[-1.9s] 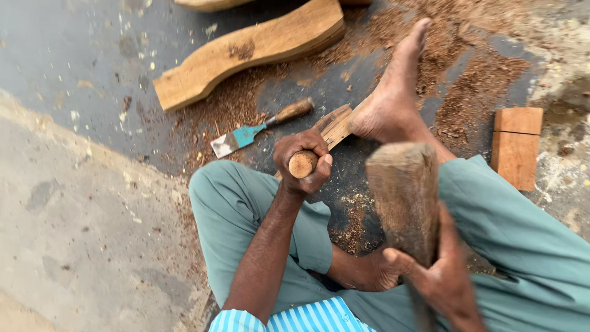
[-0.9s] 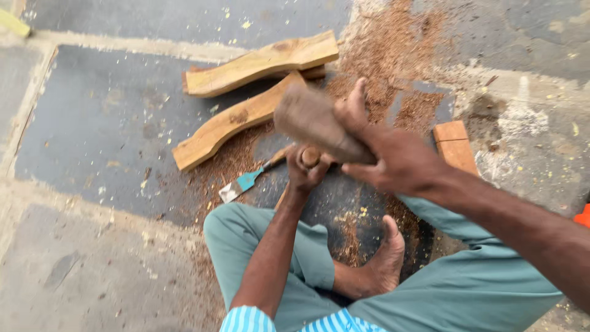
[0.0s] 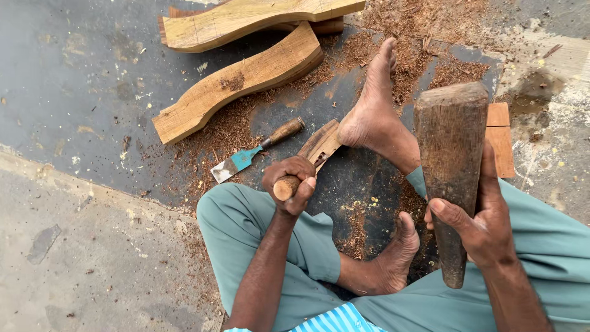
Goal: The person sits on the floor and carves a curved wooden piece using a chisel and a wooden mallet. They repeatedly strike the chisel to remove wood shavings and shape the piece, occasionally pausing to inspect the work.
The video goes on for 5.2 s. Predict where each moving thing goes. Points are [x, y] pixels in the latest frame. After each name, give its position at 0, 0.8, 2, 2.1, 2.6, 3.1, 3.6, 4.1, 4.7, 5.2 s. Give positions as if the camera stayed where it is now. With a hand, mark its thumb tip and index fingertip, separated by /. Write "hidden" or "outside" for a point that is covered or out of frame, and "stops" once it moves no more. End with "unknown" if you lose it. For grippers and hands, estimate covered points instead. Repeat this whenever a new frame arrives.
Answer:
wooden mallet: [451, 171] [324, 177] [354, 152] [424, 184] [376, 226] [376, 201] [369, 192] [369, 196] [365, 209] [383, 232]
narrow chisel with wooden handle: [295, 180] [294, 195] [299, 177] [298, 182] [358, 93] [355, 101] [361, 82] [370, 67] [264, 83] [284, 162]
left hand: [310, 179]/[305, 180] [317, 162]/[309, 159] [320, 156]/[316, 153] [322, 165]/[318, 162] [371, 100]/[363, 100] [373, 90]/[364, 90] [378, 69]/[367, 77] [392, 68]/[380, 67] [300, 93]/[268, 87] [294, 138]/[284, 131]
right hand: [437, 205]/[484, 141] [331, 208]/[278, 155] [354, 201]/[388, 110] [402, 211]/[459, 144] [370, 236]/[395, 202] [332, 122]/[372, 53] [328, 119]/[340, 89] [329, 119]/[340, 98] [341, 125]/[345, 112] [369, 231]/[398, 200]

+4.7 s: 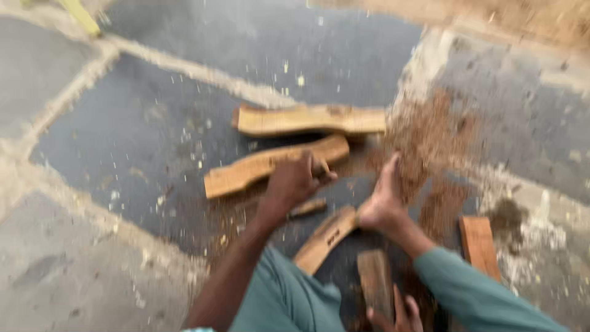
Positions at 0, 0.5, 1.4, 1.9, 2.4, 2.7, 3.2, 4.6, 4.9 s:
wooden mallet: [376, 288] [385, 325] [379, 318] [395, 295] [349, 196] [359, 191] [388, 308] outside [407, 311]
narrow chisel with wooden handle: [312, 170] [299, 239] [287, 242] stops
wide chisel with teal blade: [293, 213] [293, 213] [315, 217] [316, 210] [319, 216] [325, 216] [313, 235] [335, 224] [343, 212]
left hand: [332, 182]/[307, 174] [309, 219]/[301, 211] [331, 215]/[323, 216] [333, 207]/[327, 199] [339, 210]/[326, 186] [341, 214]/[340, 205] [337, 235]/[331, 237] [359, 231]/[350, 228] [365, 216]/[358, 210]
right hand: [365, 211]/[363, 203] [372, 320]/[399, 295] [362, 320]/[394, 295] [373, 309]/[423, 260] [348, 255]/[375, 188] [359, 245]/[378, 186] [372, 314]/[409, 277] [369, 331]/[385, 311] [389, 327]/[407, 294]

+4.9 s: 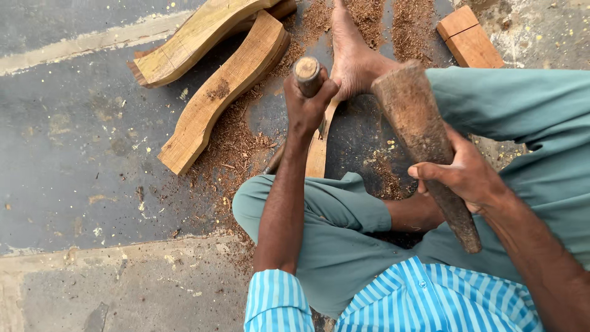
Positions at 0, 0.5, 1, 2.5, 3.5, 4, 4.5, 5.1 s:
wooden mallet: [426, 148] [427, 44] [368, 52] [436, 162] [402, 70] [343, 64] [370, 79] [415, 104]
wide chisel with teal blade: [313, 95] [313, 109] [325, 101] [302, 121] [297, 119] [317, 119] [319, 114] [334, 144]
left hand: [337, 83]/[327, 83] [340, 105]/[330, 106] [346, 100]/[339, 88] [331, 110]/[321, 114] [323, 113]/[313, 117] [350, 110]/[336, 93] [339, 104]/[332, 76] [356, 139]/[352, 128]
right hand: [416, 172]/[418, 133] [417, 133]/outside [388, 131]/[370, 47] [426, 194]/[447, 121] [427, 144]/[447, 21] [387, 135]/[361, 27] [419, 127]/[407, 43] [420, 146]/[439, 59]

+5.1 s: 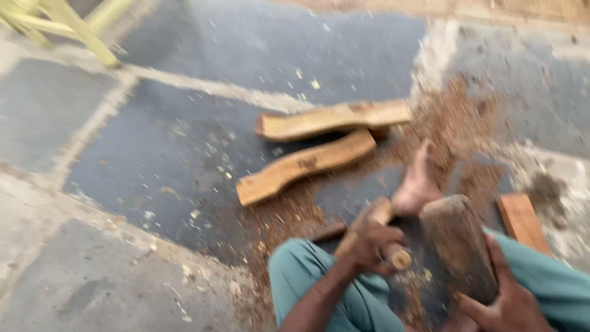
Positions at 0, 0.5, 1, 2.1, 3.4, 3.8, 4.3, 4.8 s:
wooden mallet: [461, 254] [436, 325] [434, 327] [435, 204] [543, 174] [454, 207] [466, 204] [490, 222]
narrow chisel with wooden handle: [324, 233] [324, 233] [353, 202] [391, 205] [415, 184] [401, 194] [397, 211] [405, 180]
wide chisel with teal blade: [385, 249] [306, 209] [311, 206] stops
left hand: [401, 256]/[401, 244] [345, 200]/[334, 185] [359, 208]/[357, 202] [417, 211]/[412, 196] [426, 199]/[415, 190] [412, 208]/[406, 202] [412, 221]/[406, 214] [423, 204]/[418, 204]
right hand: [455, 292]/[492, 227] outside/[437, 305] outside/[430, 302] [462, 249]/[472, 196] [532, 172]/[536, 173] [464, 229]/[478, 197] [462, 232]/[477, 175] [476, 236]/[491, 213]

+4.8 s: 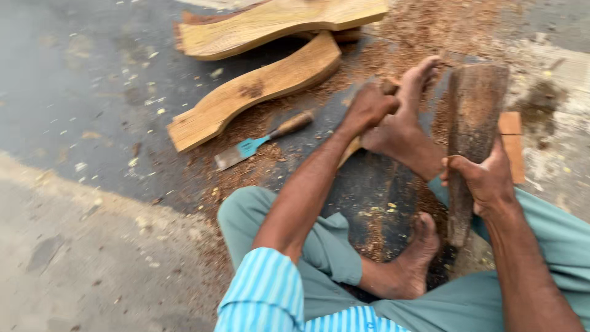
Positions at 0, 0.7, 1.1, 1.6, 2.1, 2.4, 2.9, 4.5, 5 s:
wooden mallet: [472, 143] [465, 152] [464, 147] [468, 144] [486, 155] [395, 171] [422, 157] [487, 194] [514, 66]
narrow chisel with wooden handle: [380, 97] [361, 91] [320, 139] [321, 149] [351, 159] [333, 165] [344, 154] [369, 126] [394, 96]
left hand: [400, 121]/[394, 121] [377, 90]/[370, 95] [349, 140]/[340, 140] [343, 153]/[337, 152] [374, 171]/[368, 160] [359, 173]/[355, 159] [361, 158]/[358, 143] [390, 126]/[381, 122] [414, 98]/[409, 97]
right hand: [453, 161]/[475, 131] [442, 174]/[469, 138] [439, 173]/[470, 128] [441, 170]/[473, 126] [446, 189]/[478, 149] [423, 217]/[443, 156] [410, 169]/[442, 118] [452, 234]/[472, 202] [466, 119]/[487, 86]

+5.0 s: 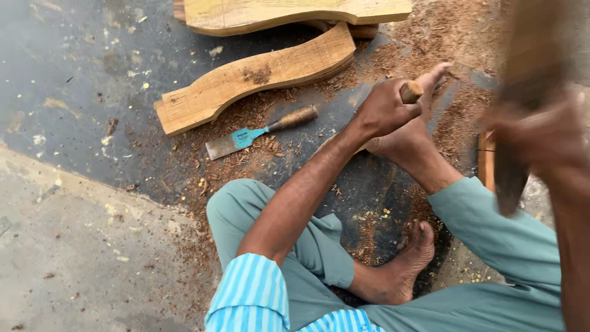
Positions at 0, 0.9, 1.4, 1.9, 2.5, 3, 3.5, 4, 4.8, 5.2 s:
wooden mallet: [525, 88] [542, 195] [556, 149] [552, 104] [481, 95] [435, 104] [477, 101] [433, 111] [454, 146] [463, 170]
narrow chisel with wooden handle: [399, 101] [375, 141] [387, 116] [373, 136] [367, 129] [379, 111] [353, 151] [384, 101] [359, 157] [377, 132]
left hand: [418, 106]/[414, 105] [397, 138]/[389, 130] [404, 125]/[398, 118] [395, 136]/[384, 133] [384, 136]/[378, 129] [399, 118]/[395, 111] [398, 113]/[390, 98] [399, 112]/[393, 111] [387, 151]/[377, 144] [395, 130]/[383, 132]
right hand: [473, 134]/[495, 103] [520, 149]/[550, 107] [516, 119]/[560, 69] [514, 136]/[569, 88] [404, 151]/[433, 86] [452, 140]/[492, 81] [460, 139]/[505, 63] [436, 136]/[472, 65] [438, 170]/[470, 113] [440, 187]/[460, 155]

